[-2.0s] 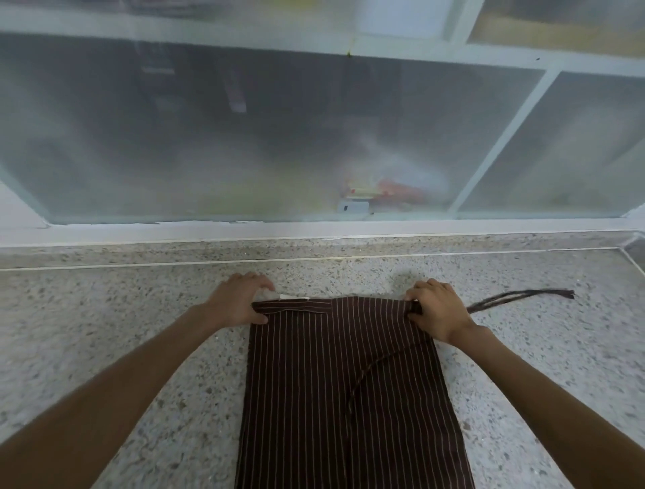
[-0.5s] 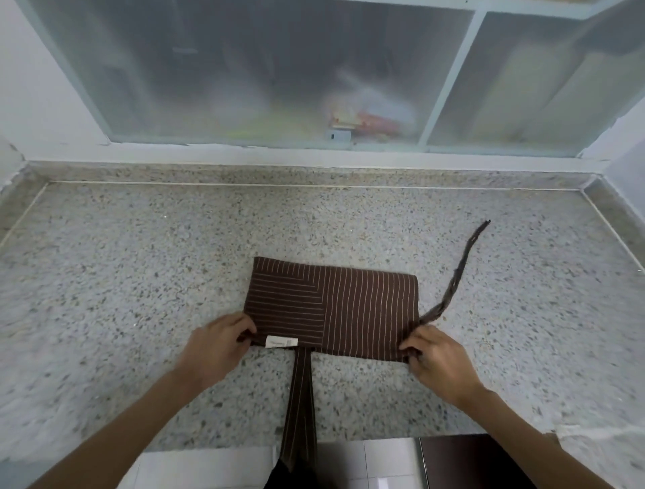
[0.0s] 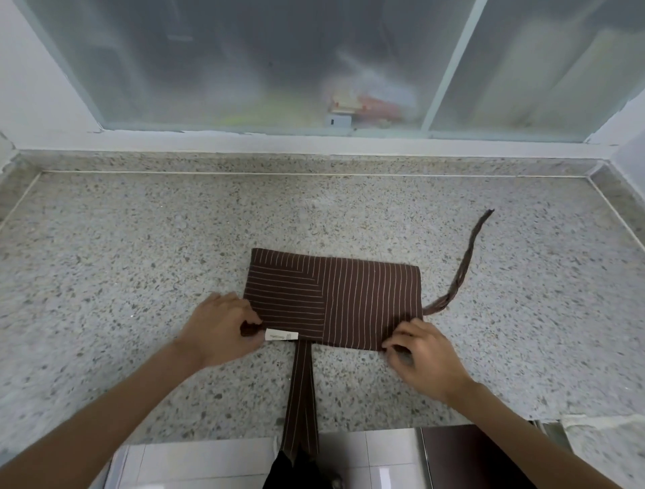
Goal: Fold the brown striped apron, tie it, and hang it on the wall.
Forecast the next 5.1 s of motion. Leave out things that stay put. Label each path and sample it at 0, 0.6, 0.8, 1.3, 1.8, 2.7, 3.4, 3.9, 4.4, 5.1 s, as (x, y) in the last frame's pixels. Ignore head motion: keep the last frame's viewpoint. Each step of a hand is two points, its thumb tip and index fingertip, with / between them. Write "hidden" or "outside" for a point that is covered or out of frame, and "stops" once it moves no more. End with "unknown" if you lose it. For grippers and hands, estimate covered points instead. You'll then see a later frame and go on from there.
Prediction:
brown striped apron: (334, 299) (305, 264) (301, 261) (306, 262) (328, 242) (347, 259) (349, 260) (354, 277) (355, 300) (364, 310)
left hand: (266, 327)/(265, 321) (265, 255)/(258, 236) (265, 252)/(261, 231) (237, 237)/(231, 230) (289, 194)/(283, 198) (342, 258)/(329, 234) (321, 257)/(311, 229) (319, 260)/(334, 257) (298, 329)/(338, 320) (336, 335)/(351, 312)
right hand: (387, 346)/(382, 346) (324, 248)/(336, 225) (341, 243)/(355, 229) (215, 277)/(239, 281) (288, 245)/(285, 253) (357, 262)/(361, 245) (375, 252)/(367, 216) (393, 273)/(375, 265) (377, 292)/(377, 289) (365, 369)/(374, 308)

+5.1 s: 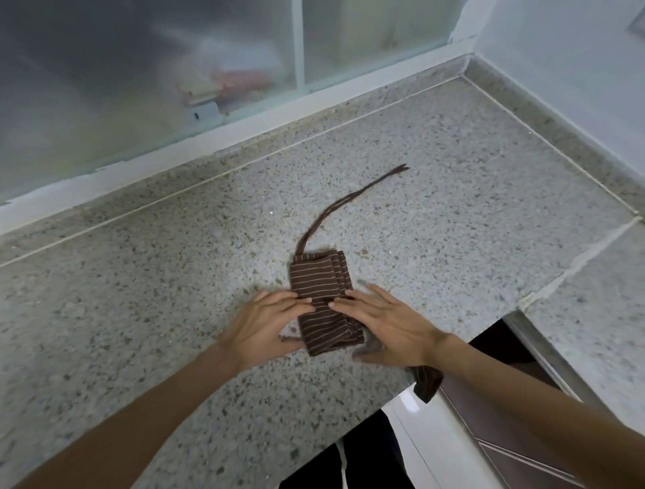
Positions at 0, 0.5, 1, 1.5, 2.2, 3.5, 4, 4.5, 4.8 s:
brown striped apron: (324, 302) (318, 277) (316, 285) (317, 314) (278, 248) (346, 256) (274, 257) (287, 266) (285, 269)
left hand: (308, 341)/(313, 309) (301, 269)/(299, 293) (314, 268)/(288, 268) (311, 320)/(307, 289) (275, 254)/(282, 222) (322, 234)/(330, 238) (271, 259)/(288, 230) (276, 276)/(288, 230) (279, 275)/(282, 241)
right hand: (350, 359)/(333, 297) (323, 263)/(339, 272) (319, 269)/(336, 266) (328, 263)/(305, 252) (314, 215)/(332, 221) (353, 244)/(339, 250) (400, 207)/(395, 220) (295, 230)/(306, 243) (296, 231)/(290, 218)

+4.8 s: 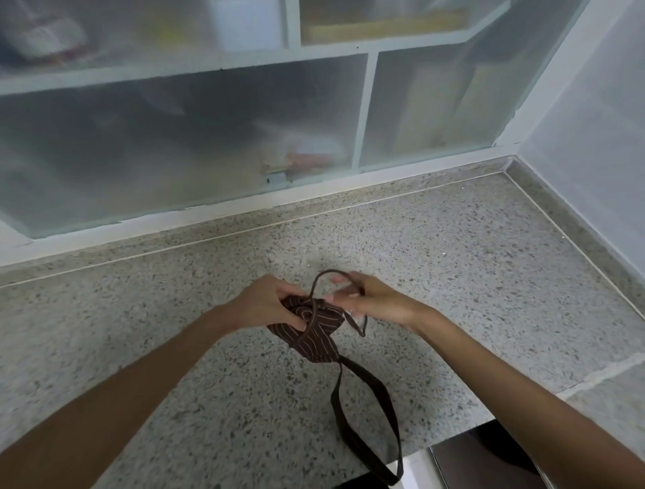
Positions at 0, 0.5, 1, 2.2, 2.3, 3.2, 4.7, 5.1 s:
brown striped apron: (310, 327) (298, 345) (290, 264) (289, 292) (283, 299) (290, 351) (293, 336) (288, 331)
left hand: (305, 331)/(313, 301) (286, 344)/(306, 322) (285, 252)/(274, 254) (255, 279)/(294, 265) (256, 290)/(296, 270) (283, 344)/(281, 338) (276, 334)/(280, 324) (280, 325)/(282, 320)
right hand: (326, 299)/(323, 284) (366, 283)/(373, 298) (322, 300)/(311, 318) (304, 335)/(285, 321) (300, 333)/(285, 316) (281, 342)/(296, 332) (286, 324)/(285, 316) (297, 318)/(296, 322)

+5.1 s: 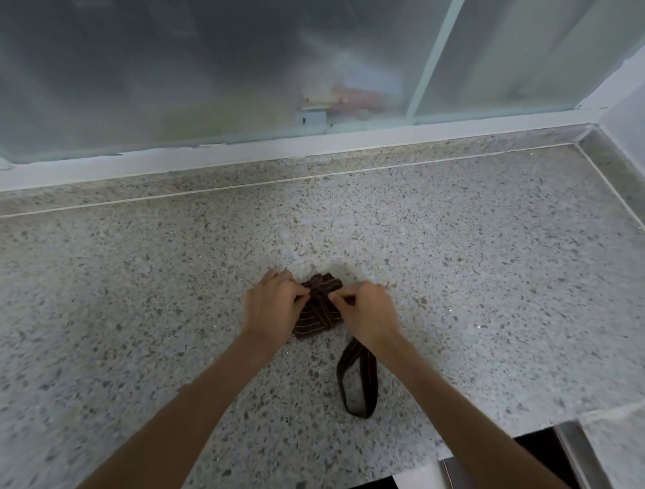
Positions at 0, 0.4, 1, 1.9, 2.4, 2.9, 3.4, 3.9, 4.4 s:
brown striped apron: (317, 305) (320, 309) (324, 309) (316, 315) (323, 316) (326, 317) (319, 319) (320, 324) (319, 325)
left hand: (308, 298)/(311, 292) (316, 299)/(318, 292) (316, 310)/(321, 299) (314, 305)/(317, 299) (318, 307)/(322, 318) (324, 308)/(327, 309) (317, 312)/(317, 308) (314, 314)/(316, 304) (315, 321)/(313, 315)
right hand: (330, 292)/(328, 297) (330, 299)/(330, 301) (332, 293)/(333, 291) (320, 310)/(317, 304) (329, 324)/(325, 312) (335, 308)/(330, 309) (326, 315)/(325, 317) (317, 303)/(321, 312) (327, 305)/(327, 309)

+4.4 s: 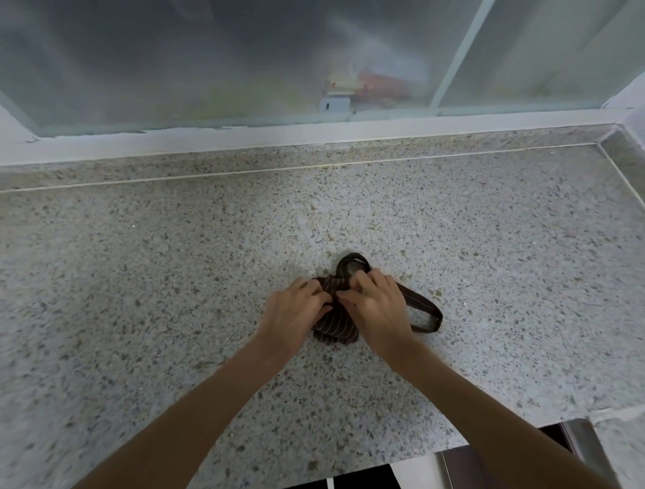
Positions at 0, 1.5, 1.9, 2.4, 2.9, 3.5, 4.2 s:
brown striped apron: (336, 311) (337, 312) (338, 315) (340, 316) (338, 316) (338, 319) (446, 345)
left hand: (332, 306)/(329, 301) (331, 295)/(332, 306) (333, 299)/(331, 312) (339, 309)/(343, 301) (336, 311)/(337, 299) (357, 291)/(329, 264) (427, 315)/(428, 299)
right hand: (345, 291)/(344, 295) (347, 311)/(354, 308) (349, 297)/(341, 305) (359, 308)/(360, 304) (358, 303)/(353, 300) (401, 304)/(406, 283) outside

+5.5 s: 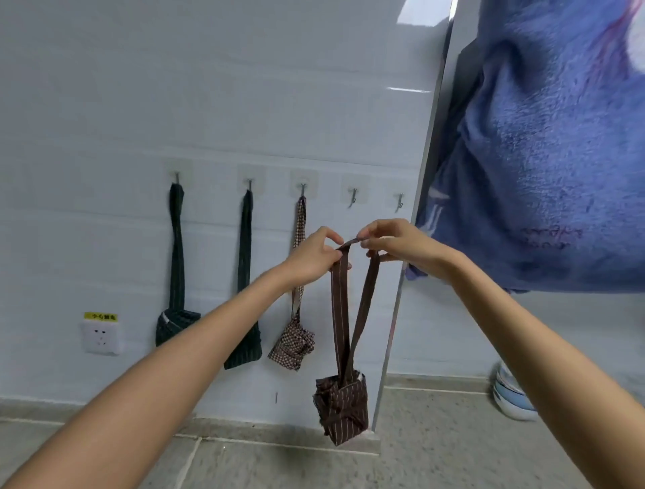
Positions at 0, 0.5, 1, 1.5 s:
brown striped apron: (342, 406) (335, 318) (338, 331) (339, 341)
left hand: (340, 251)/(344, 245) (340, 190)/(338, 193) (337, 238)/(338, 238) (334, 354)/(331, 318)
right hand: (361, 242)/(357, 240) (361, 186)/(362, 185) (358, 226)/(354, 213) (348, 345)/(354, 315)

